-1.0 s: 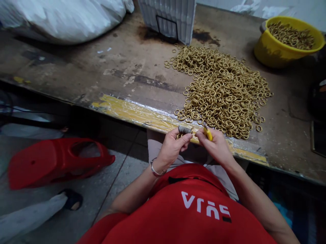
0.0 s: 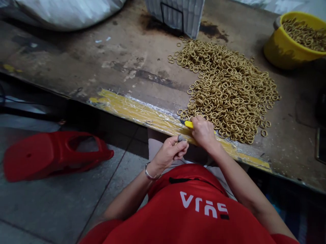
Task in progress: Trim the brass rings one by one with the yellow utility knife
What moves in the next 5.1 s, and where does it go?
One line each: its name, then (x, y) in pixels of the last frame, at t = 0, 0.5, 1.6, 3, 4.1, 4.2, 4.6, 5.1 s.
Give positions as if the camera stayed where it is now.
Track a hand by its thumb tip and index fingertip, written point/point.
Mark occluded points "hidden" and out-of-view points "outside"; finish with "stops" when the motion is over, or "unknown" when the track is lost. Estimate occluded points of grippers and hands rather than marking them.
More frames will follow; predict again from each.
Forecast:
yellow utility knife: (188, 124) (213, 131) (197, 128) (201, 142) (220, 136) (222, 139) (219, 148) (212, 149)
brass ring: hidden hidden hidden hidden (202, 137) (205, 140) (211, 143) (211, 144)
left hand: (189, 143)/(184, 148) (195, 136)/(195, 139) (195, 143)/(188, 151) (197, 144)/(195, 148) (201, 138)/(198, 139) (206, 141)/(202, 143) (213, 149)/(209, 149) (209, 151)/(207, 151)
right hand: (196, 125)/(193, 124) (201, 133)/(199, 137) (201, 130)/(197, 128) (208, 141)/(204, 140) (207, 135)/(206, 140) (209, 138)/(207, 142) (216, 147)/(210, 145) (219, 147)/(214, 146)

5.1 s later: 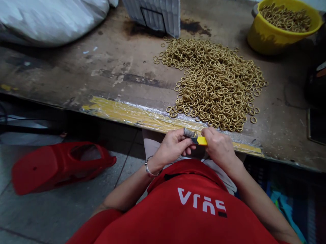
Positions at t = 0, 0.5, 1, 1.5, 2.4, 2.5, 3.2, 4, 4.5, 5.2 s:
yellow utility knife: (201, 140) (204, 139) (201, 138) (217, 139) (230, 142) (231, 140) (223, 145) (221, 132) (227, 131) (216, 143)
brass ring: (196, 134) (193, 136) (193, 137) (202, 145) (211, 140) (213, 140) (210, 146) (207, 148) hidden hidden
brass ring: hidden hidden hidden hidden hidden hidden hidden hidden (215, 128) (210, 134)
left hand: (194, 141)/(193, 142) (193, 143)/(190, 143) (195, 148)/(191, 148) (201, 149)/(198, 145) (211, 146)/(208, 137) (211, 145)/(209, 139) (213, 147)/(210, 146) (210, 148)/(207, 143) (208, 135)/(203, 136) (212, 136)/(208, 139)
right hand: (207, 137)/(203, 137) (210, 138)/(203, 135) (210, 135)/(205, 135) (203, 138)/(201, 138) (216, 135)/(213, 136) (217, 135)/(215, 137) (215, 141)/(212, 143) (223, 134)/(219, 131) (215, 125)/(219, 133) (216, 143)/(212, 141)

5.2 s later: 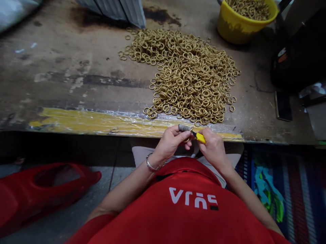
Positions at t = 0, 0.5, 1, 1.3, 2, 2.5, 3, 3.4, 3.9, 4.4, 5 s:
yellow utility knife: (200, 138) (204, 128) (202, 127) (207, 134) (200, 142) (206, 128) (201, 114) (209, 127) (198, 136) (204, 126) (206, 135)
handful of brass rings: hidden hidden (179, 142) (182, 145) hidden hidden (176, 135) (181, 141) (180, 135) hidden hidden
brass ring: (192, 130) (205, 157) hidden hidden hidden hidden hidden hidden hidden hidden hidden
brass ring: hidden hidden hidden (192, 135) (196, 135) (200, 142) hidden hidden hidden hidden hidden
left hand: (193, 133)/(191, 136) (201, 156)/(196, 156) (183, 133)/(184, 137) (190, 136)/(188, 137) (197, 138)/(194, 141) (199, 147)/(195, 151) (182, 125)/(185, 133) (192, 130)/(193, 132) (193, 135)/(190, 136) (190, 134)/(186, 139) (193, 139)/(190, 142)
right hand: (200, 138)/(197, 137) (206, 133)/(203, 132) (196, 128)/(197, 132) (196, 135)/(197, 139) (200, 142)/(196, 139) (212, 132)/(207, 130) (203, 114)/(200, 114) (196, 125)/(194, 127) (203, 135)/(197, 134) (207, 126)/(205, 125) (195, 136)/(198, 141)

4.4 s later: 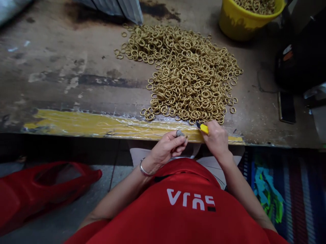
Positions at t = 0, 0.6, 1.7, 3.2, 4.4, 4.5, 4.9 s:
yellow utility knife: (203, 128) (205, 139) (190, 125) (192, 122) (191, 138) (190, 137) (197, 119)
handful of brass rings: hidden hidden (168, 149) hidden (170, 138) (170, 138) (172, 141)
left hand: (187, 139)/(184, 143) (191, 144)/(188, 146) (178, 135)/(173, 144) (180, 137)/(175, 142) (183, 137)/(182, 138) (181, 137)/(181, 139) (181, 146)/(177, 150)
right hand: (206, 129)/(204, 127) (193, 141)/(196, 146) (198, 128)/(194, 126) (201, 123)/(195, 121) (196, 139)/(189, 136) (196, 137)/(189, 135) (198, 122)/(198, 120)

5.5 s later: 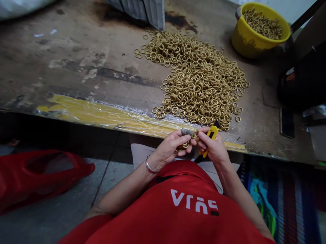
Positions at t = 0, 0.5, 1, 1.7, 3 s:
yellow utility knife: (211, 137) (198, 144) (210, 126) (211, 139) (252, 128)
handful of brass rings: (184, 145) (181, 142) (179, 147) (182, 142) (176, 131)
brass ring: (195, 135) (195, 137) (192, 146) hidden hidden
left hand: (193, 137)/(195, 139) (194, 141)/(191, 143) (195, 152)/(190, 155) (195, 144)/(195, 141) (187, 133)/(181, 135)
right hand: (200, 133)/(199, 133) (204, 145)/(197, 142) (212, 129)/(208, 126) (200, 135)/(202, 142) (250, 127)/(249, 129)

